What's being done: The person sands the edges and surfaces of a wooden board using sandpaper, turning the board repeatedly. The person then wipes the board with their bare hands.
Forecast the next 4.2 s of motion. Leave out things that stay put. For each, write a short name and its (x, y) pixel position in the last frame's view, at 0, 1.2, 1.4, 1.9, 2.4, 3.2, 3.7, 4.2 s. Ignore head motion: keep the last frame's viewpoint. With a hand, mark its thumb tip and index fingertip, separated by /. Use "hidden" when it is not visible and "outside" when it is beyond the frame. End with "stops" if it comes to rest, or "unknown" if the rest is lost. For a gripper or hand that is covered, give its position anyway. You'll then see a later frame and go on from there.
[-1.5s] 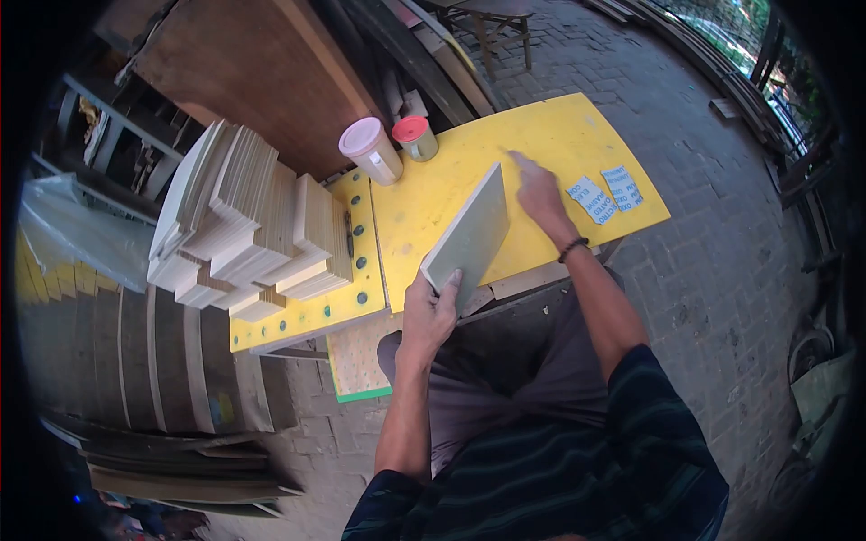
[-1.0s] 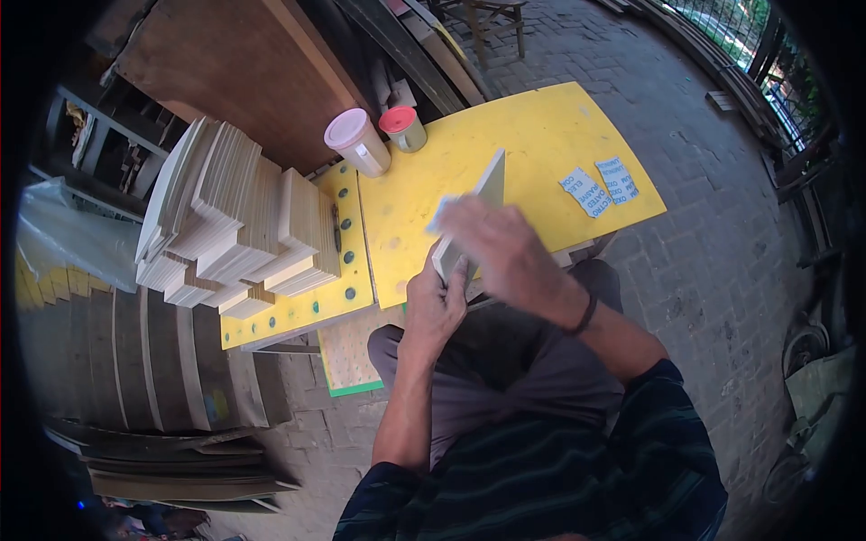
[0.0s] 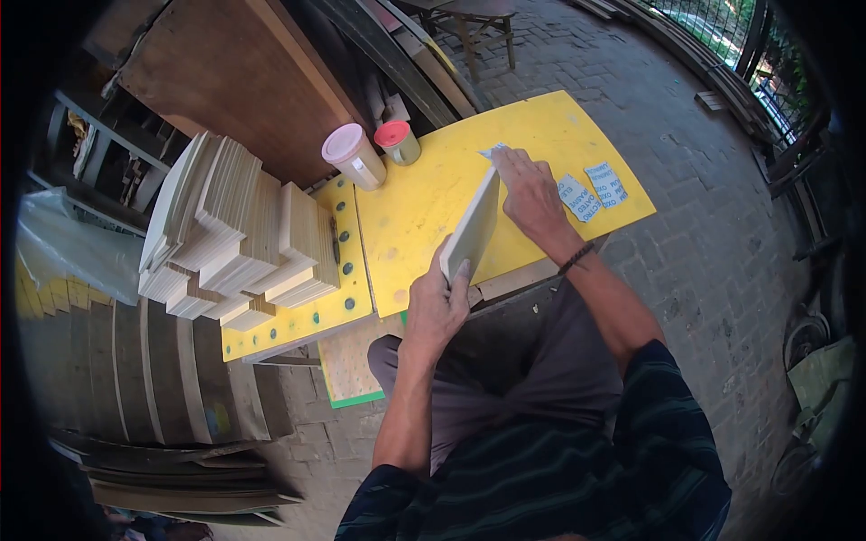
light plywood board: (471, 227) (466, 221) (461, 232) (460, 221) (454, 236) (453, 248) (454, 239) (456, 214)
sandpaper piece with blue print: (495, 154) (419, 236) (448, 192) (418, 227) (422, 222) (458, 169) (462, 175) (467, 151)
left hand: (463, 268)/(451, 238) (462, 273)/(447, 242) (457, 268)/(447, 245) (453, 264)/(445, 250) (446, 270)/(438, 254) (453, 274)/(445, 252) (442, 273)/(434, 256) (430, 263)/(428, 259)
right hand: (514, 183)/(495, 154) (460, 262)/(433, 234) (472, 228)/(453, 197) (459, 252)/(431, 221) (460, 245)/(433, 211) (480, 199)/(465, 167) (485, 188)/(477, 174) (493, 162)/(485, 141)

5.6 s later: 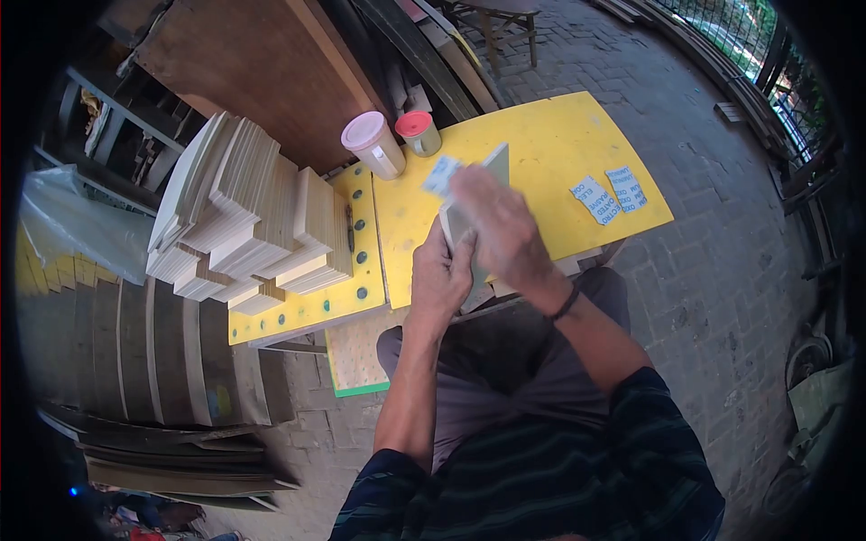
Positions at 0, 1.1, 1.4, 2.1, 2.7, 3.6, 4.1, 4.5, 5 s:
light plywood board: (475, 216) (474, 227) (485, 226) (483, 225) (477, 214) (490, 231) (480, 243) (480, 236) (483, 220)
sandpaper piece with blue print: (444, 177) (501, 148) (480, 169) (467, 183) (498, 146) (445, 218) (501, 173) (510, 175) (482, 173)
left hand: (469, 240)/(462, 214) (464, 246)/(457, 227) (482, 246)/(472, 221) (480, 248)/(470, 225) (465, 242)/(455, 229) (470, 258)/(464, 246) (468, 262)/(461, 249) (457, 275)/(446, 262) (457, 254)/(448, 254)
right hand: (479, 216)/(462, 178) (515, 205)/(507, 164) (499, 211)/(485, 176) (508, 218)/(487, 183) (518, 165)/(512, 143) (494, 240)/(474, 204) (523, 211)/(508, 179) (529, 194)/(525, 174) (513, 188)/(500, 161)

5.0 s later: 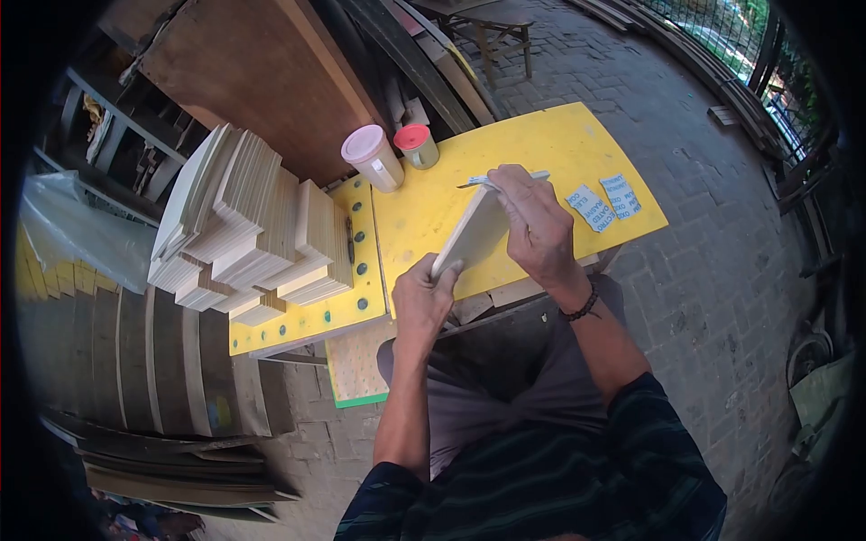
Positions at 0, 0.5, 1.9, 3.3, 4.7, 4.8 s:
sandpaper piece with blue print: (479, 184) (465, 198) (507, 160) (471, 180) (510, 184) (516, 192)
left hand: (456, 263)/(447, 264) (480, 246)/(474, 233) (480, 248)/(472, 226) (473, 258)/(467, 237) (477, 261)/(469, 240) (471, 263)/(463, 245)
right hand: (509, 198)/(496, 172) (494, 231)/(476, 197) (526, 198)/(508, 163) (498, 226)/(477, 191) (532, 199)/(522, 177) (528, 204)/(522, 188)

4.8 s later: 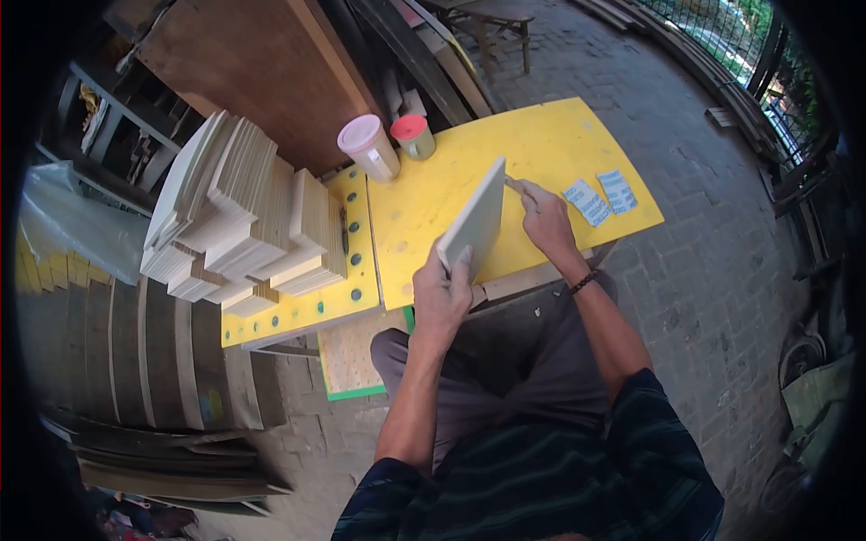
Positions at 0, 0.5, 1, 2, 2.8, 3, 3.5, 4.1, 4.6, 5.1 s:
light plywood board: (474, 223) (435, 269) (499, 280) (479, 330) (486, 283) (442, 279) (490, 259) (486, 266) (485, 281) (466, 295)
sandpaper piece with blue print: (513, 184) (519, 211) (520, 219) stops
left hand: (468, 253)/(460, 235) (383, 264)/(378, 249) (426, 270)/(415, 261) (417, 284)/(436, 300) (446, 310)/(471, 299) (444, 311)/(471, 303) (436, 306)/(443, 301) (460, 307)/(474, 295) (448, 312)/(461, 303) (429, 306)/(436, 287)
right hand: (525, 196)/(519, 181) (523, 227)/(515, 217) (520, 314)/(516, 308) (531, 296)/(493, 282) (498, 326)/(491, 309) (466, 359)/(463, 327) (557, 302)/(540, 290) (499, 331)/(494, 305) (574, 305)/(548, 257) (517, 360)/(507, 345)

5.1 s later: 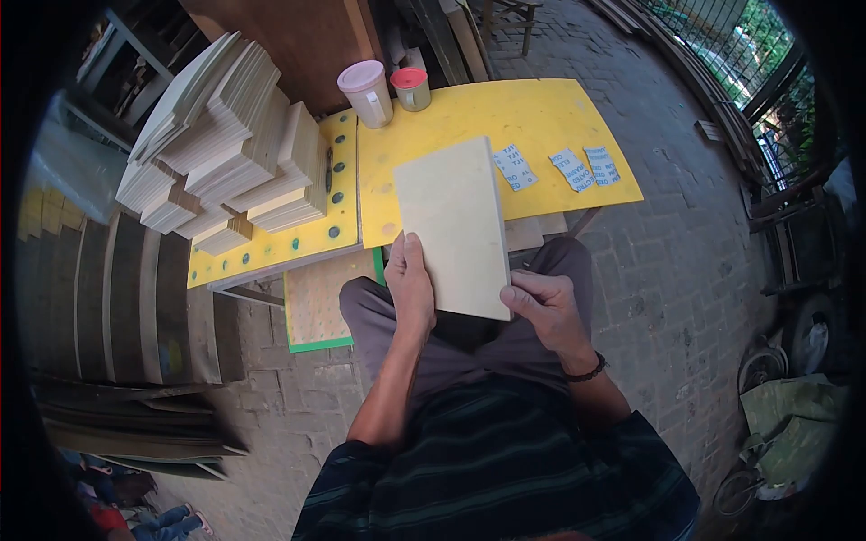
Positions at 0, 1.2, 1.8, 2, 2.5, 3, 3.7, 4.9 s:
light plywood board: (455, 227) (482, 296) (491, 213) (447, 225) (477, 266) (459, 279) (450, 306) (488, 270)
left hand: (413, 238)/(421, 224) (456, 240)/(438, 260) (434, 240)/(431, 233) (413, 230)/(421, 218) (434, 240)/(430, 221) (417, 227)/(415, 245) (466, 264)/(452, 274) (444, 251)/(435, 233)
right hand: (504, 290)/(494, 278) (532, 261)/(526, 273) (559, 259)/(550, 245) (499, 301)/(494, 275) (520, 247)/(510, 238) (519, 297)/(504, 282) (493, 291)/(480, 289) (552, 215)/(534, 227)

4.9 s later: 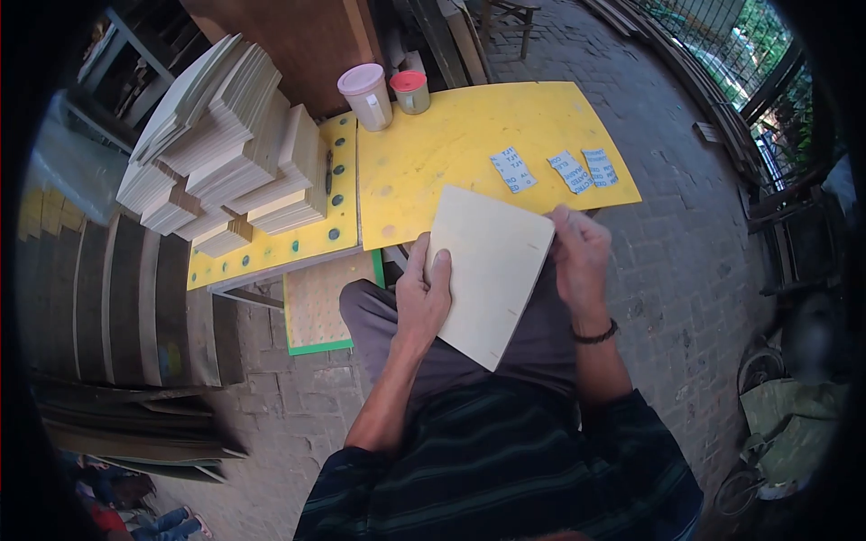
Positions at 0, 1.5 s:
light plywood board: (487, 270) (211, 14)
left hand: (443, 252)/(435, 234) (425, 324)/(436, 317)
right hand: (551, 216)/(533, 228) outside

